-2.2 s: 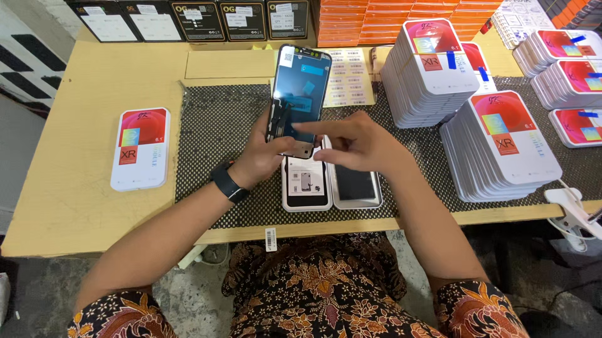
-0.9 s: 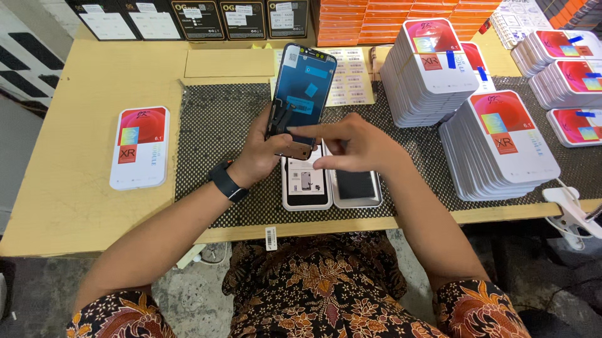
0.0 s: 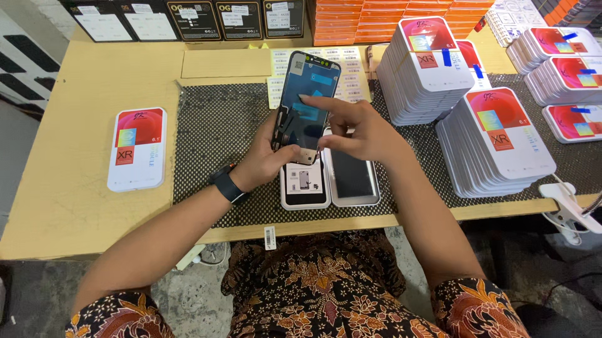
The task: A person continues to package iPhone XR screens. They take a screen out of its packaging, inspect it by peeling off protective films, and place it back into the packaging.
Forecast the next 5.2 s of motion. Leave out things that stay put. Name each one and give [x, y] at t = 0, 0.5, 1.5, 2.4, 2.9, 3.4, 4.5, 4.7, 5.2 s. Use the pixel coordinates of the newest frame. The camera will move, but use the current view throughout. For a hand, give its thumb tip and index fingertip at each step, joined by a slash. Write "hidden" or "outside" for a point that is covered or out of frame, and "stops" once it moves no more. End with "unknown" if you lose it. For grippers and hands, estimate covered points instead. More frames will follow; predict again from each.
right hand: [317, 142]/[305, 100] [316, 153]/[297, 125] [323, 150]/[304, 108] [324, 148]/[306, 103] [328, 141]/[308, 107] [330, 132]/[318, 79] [329, 139]/[310, 92] [333, 136]/[317, 87] [331, 134]/[318, 81]

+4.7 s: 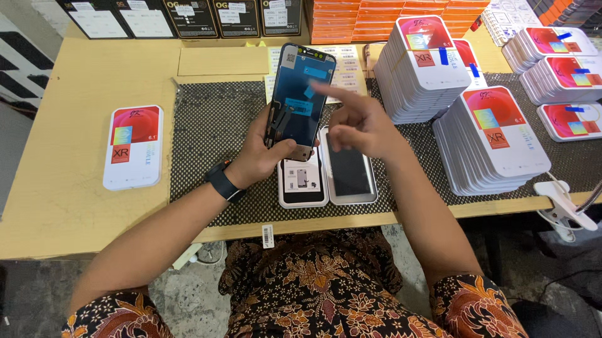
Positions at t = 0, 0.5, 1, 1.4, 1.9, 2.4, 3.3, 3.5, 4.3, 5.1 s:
left hand: [300, 147]/[305, 115] [291, 138]/[292, 109] [289, 136]/[292, 108] [293, 139]/[295, 108] [293, 141]/[298, 113] [295, 141]/[298, 115] [298, 140]/[302, 112] [297, 140]/[301, 110] [299, 142]/[303, 109] [300, 143]/[304, 114]
right hand: [330, 134]/[314, 85] [329, 132]/[315, 80] [322, 138]/[308, 84] [325, 135]/[314, 79] [321, 138]/[306, 93] [328, 134]/[320, 73] [327, 131]/[316, 76] [323, 135]/[307, 87] [324, 133]/[306, 92] [324, 127]/[318, 69]

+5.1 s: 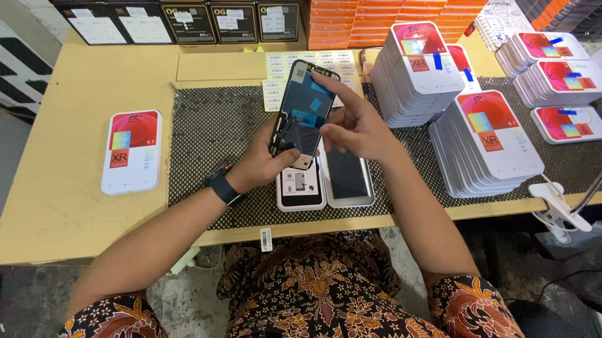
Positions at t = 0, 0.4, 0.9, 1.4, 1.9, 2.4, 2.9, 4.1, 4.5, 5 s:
iPhone XR replacement screen: [305, 114] [306, 114] [306, 112] [291, 101] [292, 101] [299, 109] [296, 105] [291, 101] [292, 101] [296, 104]
left hand: [298, 147]/[302, 118] [297, 146]/[303, 116] [295, 146]/[301, 116] [289, 135]/[290, 106] [290, 139]/[288, 107] [292, 143]/[293, 116] [292, 143]/[291, 114] [287, 136]/[288, 106] [290, 137]/[290, 104] [289, 137]/[290, 102]
right hand: [322, 131]/[316, 74] [322, 131]/[310, 87] [324, 134]/[305, 104] [322, 133]/[304, 94] [320, 132]/[305, 91] [312, 139]/[298, 113] [318, 127]/[307, 86] [315, 129]/[305, 105] [316, 131]/[310, 105] [318, 128]/[315, 101]

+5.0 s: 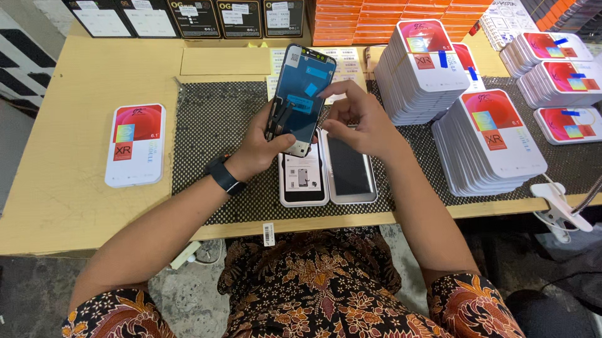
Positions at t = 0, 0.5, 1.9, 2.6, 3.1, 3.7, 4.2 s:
iPhone XR replacement screen: [301, 100] [303, 100] [299, 98] [280, 81] [293, 90] [293, 88] [298, 87]
left hand: [294, 132]/[295, 97] [301, 138]/[305, 104] [294, 132]/[298, 111] [282, 113]/[283, 81] [284, 110]/[293, 90] stops
right hand: [323, 124]/[320, 97] [324, 121]/[323, 98] [323, 120]/[319, 103] [313, 127]/[314, 77] [307, 131]/[311, 83] [310, 129]/[308, 84] [309, 127]/[306, 77]

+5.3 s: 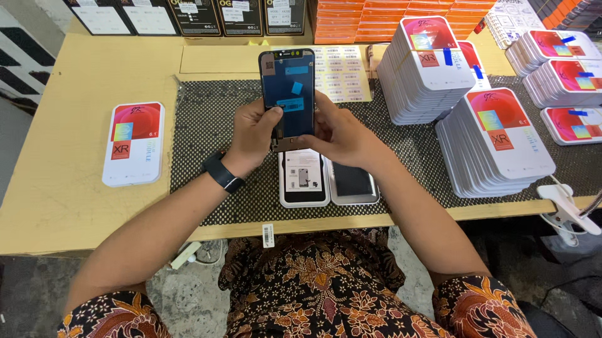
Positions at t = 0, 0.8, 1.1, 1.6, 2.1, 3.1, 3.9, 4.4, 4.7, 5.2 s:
iPhone XR replacement screen: [289, 99] [302, 101] [308, 109] [317, 129] [341, 129] [302, 135] [305, 163] stops
left hand: [276, 106]/[287, 98] [301, 125]/[309, 114] [304, 133]/[313, 124] [311, 147]/[314, 146] [315, 148]/[330, 119] [287, 126]/[288, 88] [299, 157]/[294, 126] [292, 162]/[292, 129] stops
right hand: [303, 139]/[301, 85] [334, 145]/[331, 100] [323, 173]/[332, 121] [332, 173]/[328, 153] [338, 172]/[347, 144] [343, 164]/[345, 141] [331, 173]/[328, 159] [320, 190]/[318, 159] [310, 201]/[310, 164] [309, 201]/[308, 167]

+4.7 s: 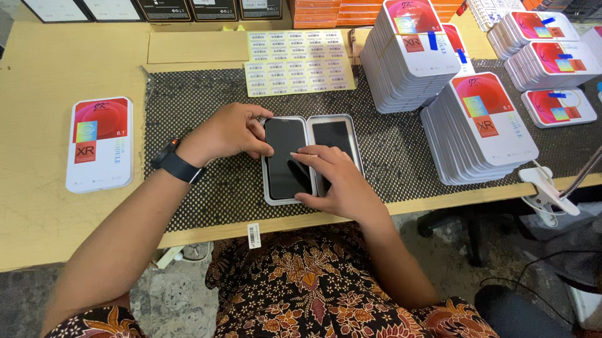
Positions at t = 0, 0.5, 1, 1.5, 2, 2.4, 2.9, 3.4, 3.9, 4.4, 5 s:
clear case lid with black foam pad: [335, 155] [335, 155] [335, 155] [335, 155] [335, 155] [335, 155] [335, 155] [335, 155] [336, 151] [334, 141] [333, 140]
left hand: [275, 159]/[273, 122] [276, 154]/[270, 121] [272, 152]/[266, 121] [288, 172]/[273, 117] [296, 192]/[288, 118] [292, 193]/[287, 117] [294, 194]/[288, 119] [296, 193]/[288, 118] [263, 211]/[283, 116] [289, 216]/[304, 174] [298, 204]/[306, 187]
right hand: [295, 196]/[293, 158] [294, 196]/[291, 161] [296, 192]/[291, 164] [297, 191]/[292, 165] [299, 189]/[298, 162] [294, 202]/[289, 195] [294, 202]/[291, 195] [316, 186]/[312, 188] [344, 185]/[357, 151] stops

